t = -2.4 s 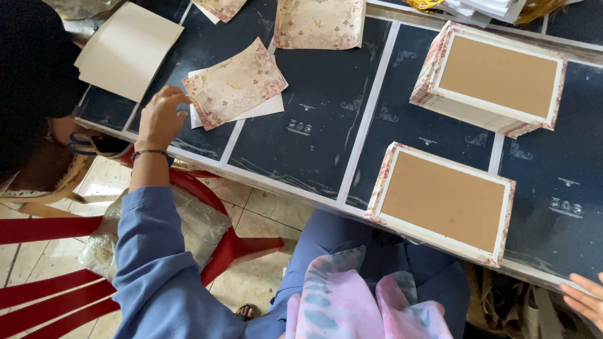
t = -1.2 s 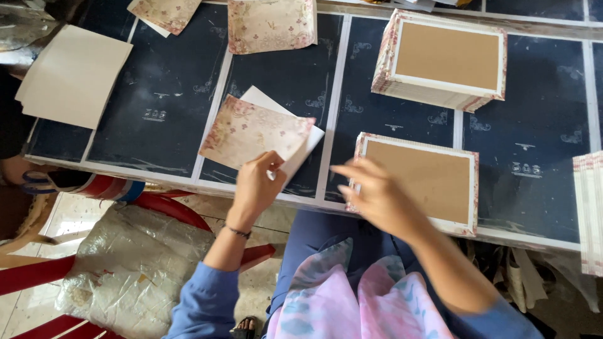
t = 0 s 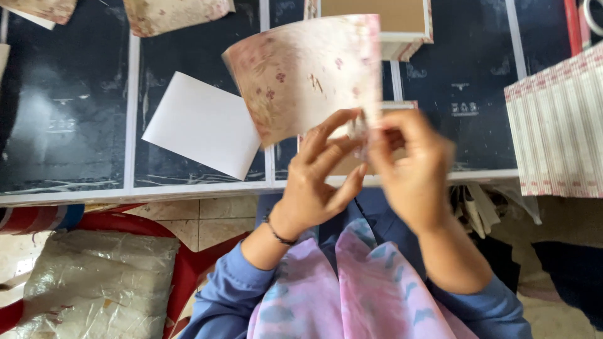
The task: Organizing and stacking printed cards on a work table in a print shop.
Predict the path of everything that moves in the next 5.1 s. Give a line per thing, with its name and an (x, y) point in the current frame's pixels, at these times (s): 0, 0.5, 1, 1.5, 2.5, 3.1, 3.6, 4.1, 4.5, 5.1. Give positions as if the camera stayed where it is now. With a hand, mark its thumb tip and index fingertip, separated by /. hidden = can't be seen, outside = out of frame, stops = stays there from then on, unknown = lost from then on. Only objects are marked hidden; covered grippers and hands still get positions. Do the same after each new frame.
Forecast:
floral printed sheet: (306, 75) (381, 138) (369, 137) (366, 137) (359, 140) (359, 142) (357, 142) (359, 141) (359, 141) hidden
brown board with floral border: (372, 13) (372, 13) (372, 13) (372, 13) (372, 13) (372, 13) (372, 13) (372, 13) outside (358, 143)
left hand: (353, 163)/(353, 140) (309, 164)/(302, 165) (305, 164)/(300, 164) (306, 165)/(299, 165) (305, 164)/(298, 165) (308, 166)/(300, 134) (297, 153)/(299, 128) (299, 153)/(302, 125) (297, 152)/(299, 124) (194, 154)/(204, 132)
right hand: (375, 130)/(379, 131) (447, 161)/(452, 158) (429, 158)/(431, 158) (424, 168)/(432, 155) (417, 168)/(426, 157) (418, 171)/(415, 152) (416, 168)/(423, 159) (389, 83)/(404, 80) (414, 18)/(400, 10) (368, 188)/(366, 170)

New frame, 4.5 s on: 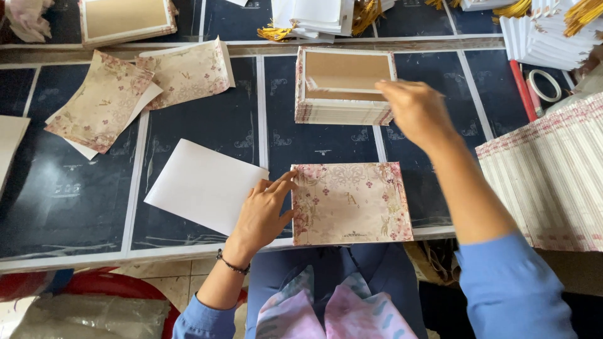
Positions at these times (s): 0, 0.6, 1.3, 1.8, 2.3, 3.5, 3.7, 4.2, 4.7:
floral printed sheet with white back: (204, 186) (204, 186) (213, 177) (297, 225) (372, 189) (357, 200) stops
brown board with floral border: (347, 72) (349, 207) (357, 208) (357, 208) hidden hidden hidden hidden hidden
left hand: (294, 213)/(295, 187) (196, 218)/(207, 197) (190, 198)/(195, 198) (273, 197)/(277, 194) (304, 229)/(293, 211) (303, 235)/(294, 229) (302, 235)/(293, 229) (301, 233)/(290, 228) (301, 231)/(299, 212)
right hand: (391, 97)/(378, 91) (362, 248)/(359, 231) (371, 242)/(373, 225) (372, 214)/(386, 210) (435, 226)/(438, 223) (414, 227)/(419, 223) (410, 228)/(415, 225) (409, 229)/(418, 224) (409, 229)/(410, 219)

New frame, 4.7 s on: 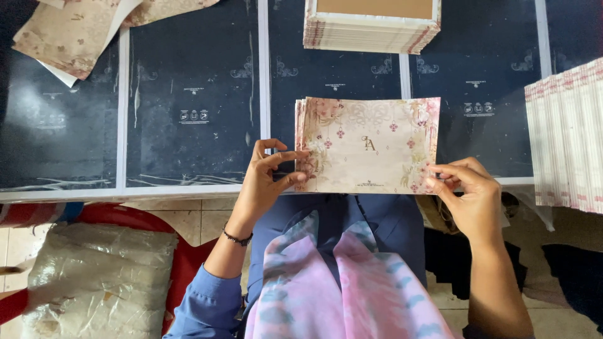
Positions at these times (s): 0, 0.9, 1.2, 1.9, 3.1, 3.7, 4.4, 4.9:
floral printed sheet with white back: (370, 145) (357, 142) (356, 134) (363, 144) (363, 144) (363, 144) hidden hidden
floral printed sheet: (170, 8) (170, 8) (170, 8) (170, 8) (170, 8) (170, 8) (170, 8) outside
brown board with floral border: (374, 8) (374, 8) (374, 8) (374, 8) outside (387, 154) (366, 143) (365, 145)
left hand: (304, 175)/(303, 154) (301, 153)/(302, 120) (302, 153)/(302, 121) (299, 153)/(301, 121) (298, 152)/(302, 117) (297, 149)/(302, 119) (269, 121)/(268, 106) outside
right hand: (427, 178)/(430, 167) (417, 150)/(417, 130) (418, 116)/(424, 115) (392, 30)/(387, 2) (395, 34)/(389, 19) (414, 187)/(416, 176) (428, 161)/(434, 156) (459, 178)/(459, 171)

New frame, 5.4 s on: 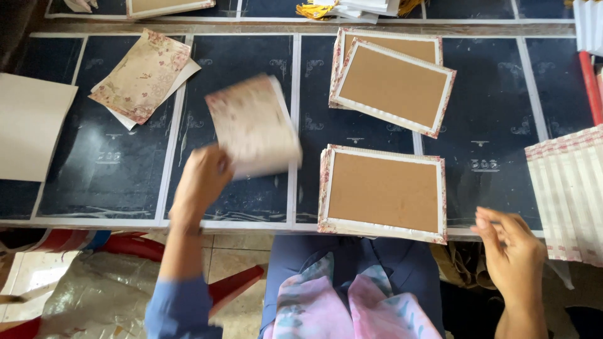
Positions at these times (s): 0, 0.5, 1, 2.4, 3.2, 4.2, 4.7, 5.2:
floral printed sheet: (251, 127) (251, 158) (159, 103) (392, 193) (391, 190) (384, 194) stops
floral printed sheet with white back: (264, 130) (266, 169) (246, 170) (253, 165) stops
left hand: (222, 166)/(215, 169) (262, 200)/(264, 197) (108, 80)/(116, 87) (322, 210)/(326, 197) (327, 212)/(330, 197) (324, 214)/(326, 197) (323, 214)/(323, 187) (323, 189)/(326, 167)
right hand: (482, 220)/(478, 213) (303, 231)/(294, 223) (273, 211)/(272, 213) (457, 231)/(462, 222) (447, 227)/(456, 219) (437, 226)/(443, 221) (435, 233)/(438, 218) (436, 236)/(435, 220)

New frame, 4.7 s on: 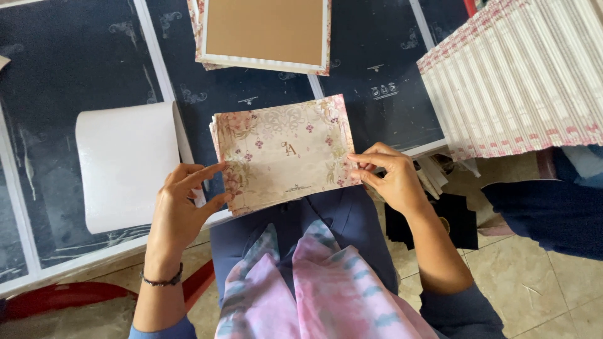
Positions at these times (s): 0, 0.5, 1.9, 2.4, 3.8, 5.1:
floral printed sheet with white back: (129, 167) (129, 167) (129, 167) (131, 171) (225, 131) (292, 150)
brown board with floral border: (265, 28) (265, 28) (258, 29) (285, 161) (305, 161) hidden
left hand: (230, 195)/(222, 165) (223, 167)/(217, 141) (106, 187)/(103, 168) (76, 233)/(81, 212) (122, 184)/(116, 184) (230, 202)/(225, 200)
right hand: (350, 174)/(348, 159) (353, 177)/(347, 161) (313, 52)/(299, 41) (317, 190)/(305, 182) (297, 185)/(302, 178) (362, 164)/(363, 156)

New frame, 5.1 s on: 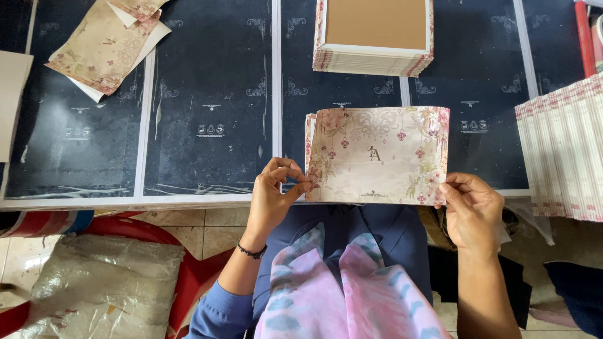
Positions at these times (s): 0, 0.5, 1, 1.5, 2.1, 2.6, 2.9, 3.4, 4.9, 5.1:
floral printed sheet with white back: (379, 155) (372, 157) (370, 158) (372, 159) (371, 158) (369, 159) (367, 159) (373, 160) hidden hidden
left hand: (311, 184)/(307, 182) (314, 187)/(306, 183) (309, 185)/(304, 183) (310, 185)/(304, 176) (311, 186)/(309, 163) (305, 153)/(306, 130) (305, 155)/(308, 132) (309, 156)/(306, 127) (103, 101)/(111, 88) (102, 93)/(105, 89)
right hand: (442, 187)/(445, 180) (430, 185)/(439, 177) (431, 187)/(436, 180) (432, 187)/(435, 185) (426, 198)/(431, 182) (427, 176)/(429, 168) (401, 160)/(414, 132) (387, 68)/(395, 36) (390, 215)/(400, 185) (421, 203)/(429, 185)

